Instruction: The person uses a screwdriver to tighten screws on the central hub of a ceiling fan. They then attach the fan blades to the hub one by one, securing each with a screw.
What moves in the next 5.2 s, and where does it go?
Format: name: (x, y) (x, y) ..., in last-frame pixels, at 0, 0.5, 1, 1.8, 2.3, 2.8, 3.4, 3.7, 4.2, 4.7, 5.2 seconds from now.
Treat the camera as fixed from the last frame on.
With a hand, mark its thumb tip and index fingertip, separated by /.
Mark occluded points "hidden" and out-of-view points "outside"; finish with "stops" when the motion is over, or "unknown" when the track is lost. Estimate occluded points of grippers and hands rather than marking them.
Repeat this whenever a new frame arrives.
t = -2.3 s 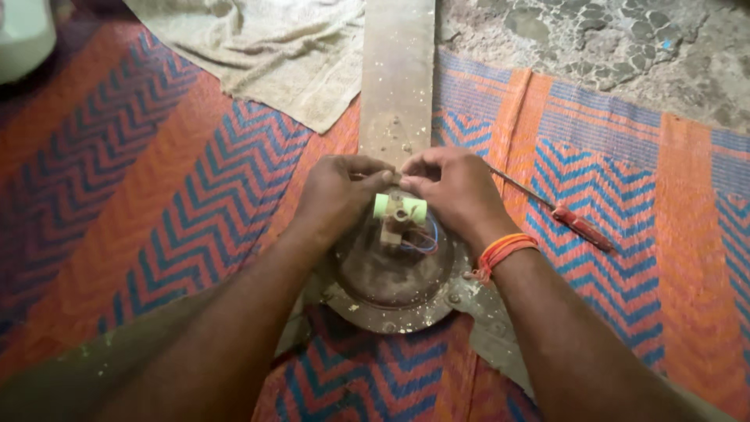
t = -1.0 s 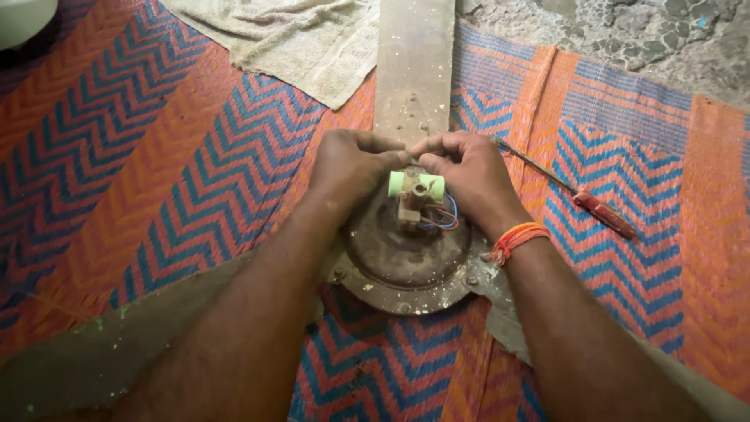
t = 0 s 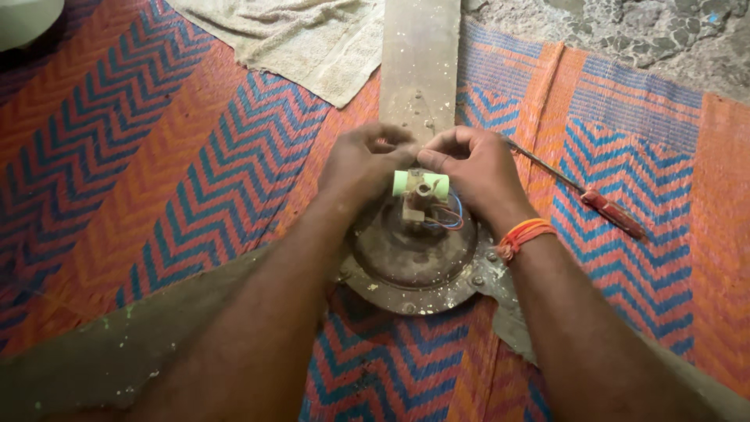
grey metal fan blade: (421, 41) (416, 43) (421, 44) (420, 45) (423, 47) (424, 47) (430, 38) (430, 37) (440, 27) (423, 18) (416, 6)
left hand: (413, 150)/(406, 139) (409, 155)/(392, 158) (403, 160)/(405, 152) (409, 157)/(403, 155) (414, 157)/(402, 157) (413, 157)/(400, 155) (412, 153)/(401, 150) (415, 154)/(403, 153) (415, 158)/(411, 150) (399, 147)/(397, 146) (382, 145)/(377, 148)
right hand: (422, 158)/(427, 155) (421, 160)/(421, 150) (429, 160)/(421, 156) (425, 162)/(417, 157) (418, 166)/(429, 161) (422, 160)/(430, 154) (427, 157)/(431, 152) (433, 156)/(437, 151) (480, 146)/(485, 142) (440, 156)/(446, 147) (450, 136)/(451, 127)

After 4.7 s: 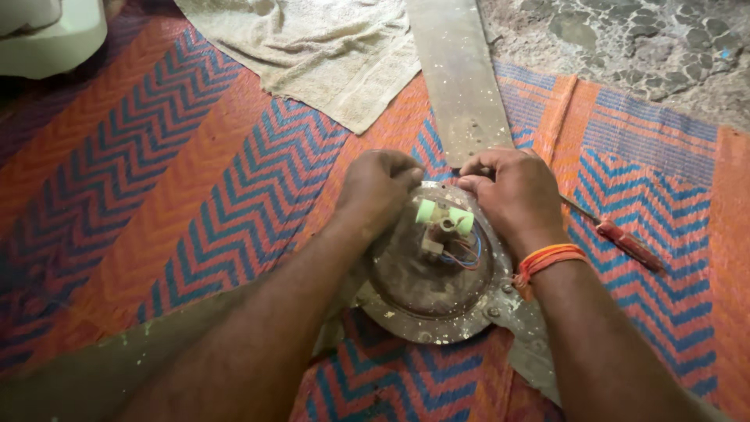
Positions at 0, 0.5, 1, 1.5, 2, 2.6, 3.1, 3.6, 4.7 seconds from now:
grey metal fan blade: (455, 61) (449, 51) (462, 80) stops
grey metal fan blade: (127, 358) (127, 358) (127, 358) (127, 358) (127, 358) (232, 393) (233, 395) (224, 390) (219, 395)
small dark screw: hidden hidden (377, 163) (388, 178) stops
left hand: (419, 172)/(416, 171) (402, 170)/(396, 172) (392, 174)/(382, 167) (370, 207)/(371, 202) (381, 247)/(371, 235) (371, 289)/(368, 268) (368, 286)/(369, 269) (370, 285)/(366, 274) (366, 284)/(361, 271)
right hand: (459, 183)/(466, 173) (470, 164)/(470, 155) (438, 171)/(439, 165) (429, 161)/(430, 142) (384, 318)/(377, 268) (369, 309)/(381, 298) (375, 304)/(379, 303) (368, 302)/(378, 307) (369, 305)/(382, 297)

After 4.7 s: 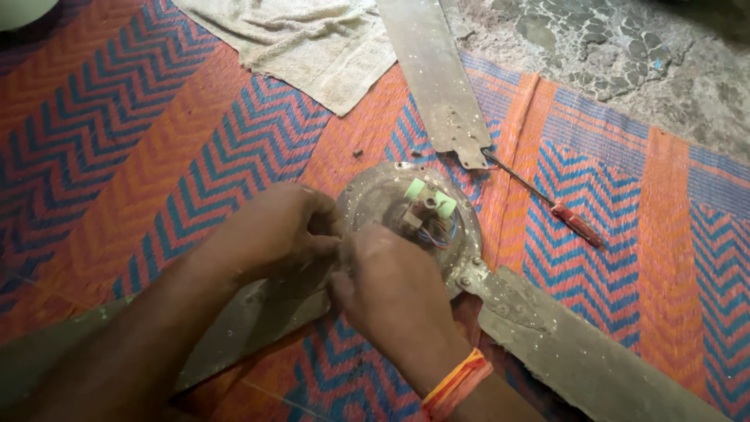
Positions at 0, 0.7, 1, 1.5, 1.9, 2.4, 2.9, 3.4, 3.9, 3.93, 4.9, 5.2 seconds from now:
right hand: (342, 268)/(354, 261) (343, 271)/(343, 262) (343, 265)/(351, 266) (338, 268)/(339, 264) (340, 274)/(341, 269) (339, 275)/(337, 265) (341, 273)/(338, 269) (338, 274)/(344, 268) (345, 268)/(343, 268) (344, 268)/(343, 267) (345, 274)/(343, 271) (338, 275)/(332, 274)

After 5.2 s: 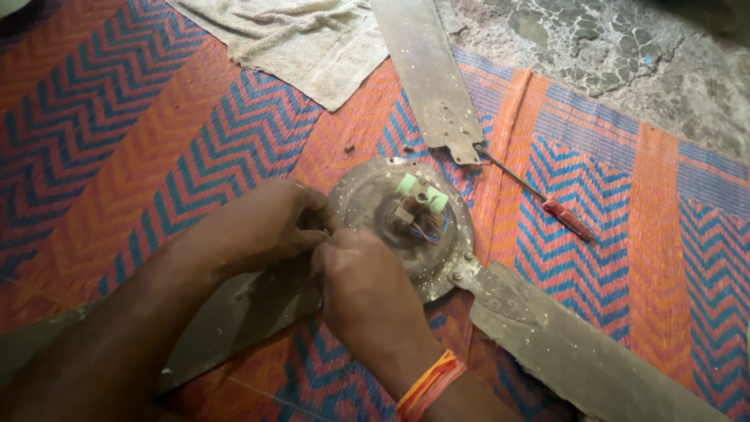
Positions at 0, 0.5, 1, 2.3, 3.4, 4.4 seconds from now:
grey metal fan blade: (193, 336) (189, 338) (165, 349) (215, 330) stops
grey metal fan blade: (609, 374) (609, 374) (609, 374) (609, 374) (593, 377) (572, 363)
left hand: (324, 244)/(328, 234) (320, 245)/(326, 233) (289, 265)/(277, 262) (289, 233)/(289, 233) (467, 290)/(479, 274) (490, 289)/(476, 264)
right hand: (327, 272)/(320, 271) (329, 270)/(329, 263) (308, 295)/(314, 294) (326, 339)/(319, 319) (478, 248)/(488, 241) (485, 251)/(487, 241)

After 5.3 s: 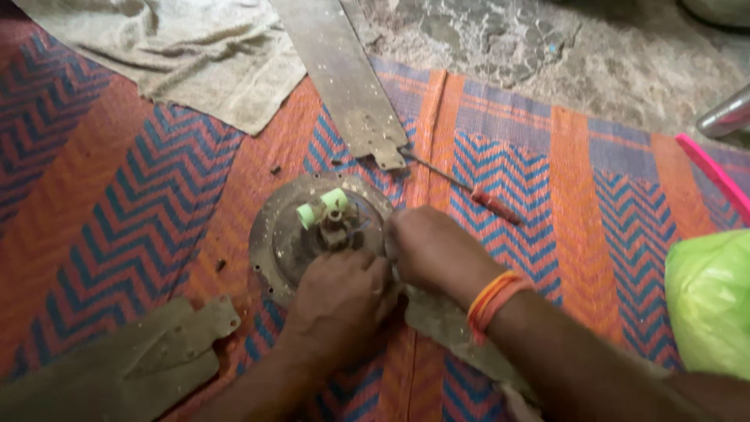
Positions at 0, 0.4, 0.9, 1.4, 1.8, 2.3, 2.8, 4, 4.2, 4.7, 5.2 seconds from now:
left hand: (398, 292)/(381, 282) (394, 290)/(379, 281) (395, 285)/(381, 277) (393, 284)/(379, 277) (393, 288)/(381, 278) (397, 288)/(383, 273) (393, 282)/(378, 278) (391, 291)/(372, 283) (390, 294)/(371, 284) (389, 292)/(372, 286) (384, 289)/(374, 275)
right hand: (395, 252)/(400, 249) (392, 246)/(397, 244) (393, 249)/(394, 246) (395, 251)/(397, 244) (399, 251)/(398, 242) (397, 254)/(401, 240) (401, 252)/(400, 248) (398, 247)/(401, 243) (387, 239)/(394, 238) (395, 247)/(397, 240) (389, 255)/(390, 250)

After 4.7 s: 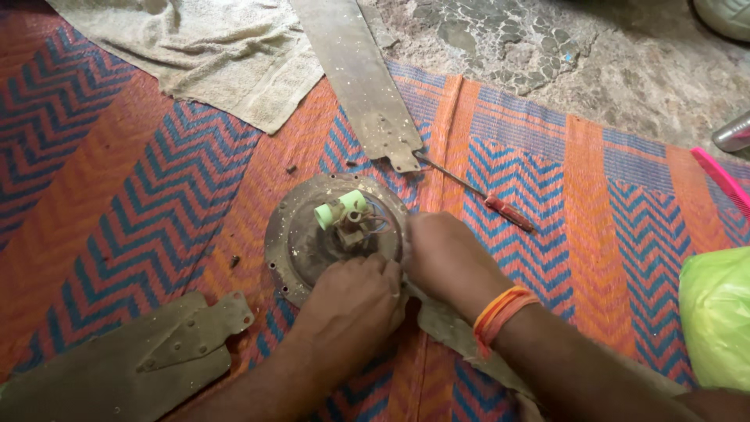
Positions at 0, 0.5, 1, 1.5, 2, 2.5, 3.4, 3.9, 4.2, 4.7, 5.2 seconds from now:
grey metal fan blade: (502, 369) (501, 375) (497, 372) (493, 375) (516, 383) (522, 345) stops
round fan motor hub with green capacitor: (339, 244) (339, 244) (339, 244) (339, 244) (339, 244) (339, 244) (339, 244) (339, 244) (340, 244) (344, 246) (356, 247)
left hand: (403, 296)/(385, 289) (398, 293)/(389, 278) (391, 307)/(382, 296) (387, 312)/(383, 301) (370, 348)/(368, 340) (379, 344)/(383, 341) (409, 350)/(416, 341) (318, 155)/(292, 130) (358, 146)/(342, 171) (378, 171)/(386, 150) (381, 133)/(367, 135)
right hand: (410, 251)/(411, 244) (403, 259)/(404, 254) (409, 244)/(411, 245) (402, 256)/(405, 258) (406, 279)/(404, 284) (453, 225)/(464, 238) (446, 231)/(443, 221) (375, 218)/(389, 177) (365, 220)/(370, 174) (369, 212)/(375, 187) (369, 208)/(369, 184)

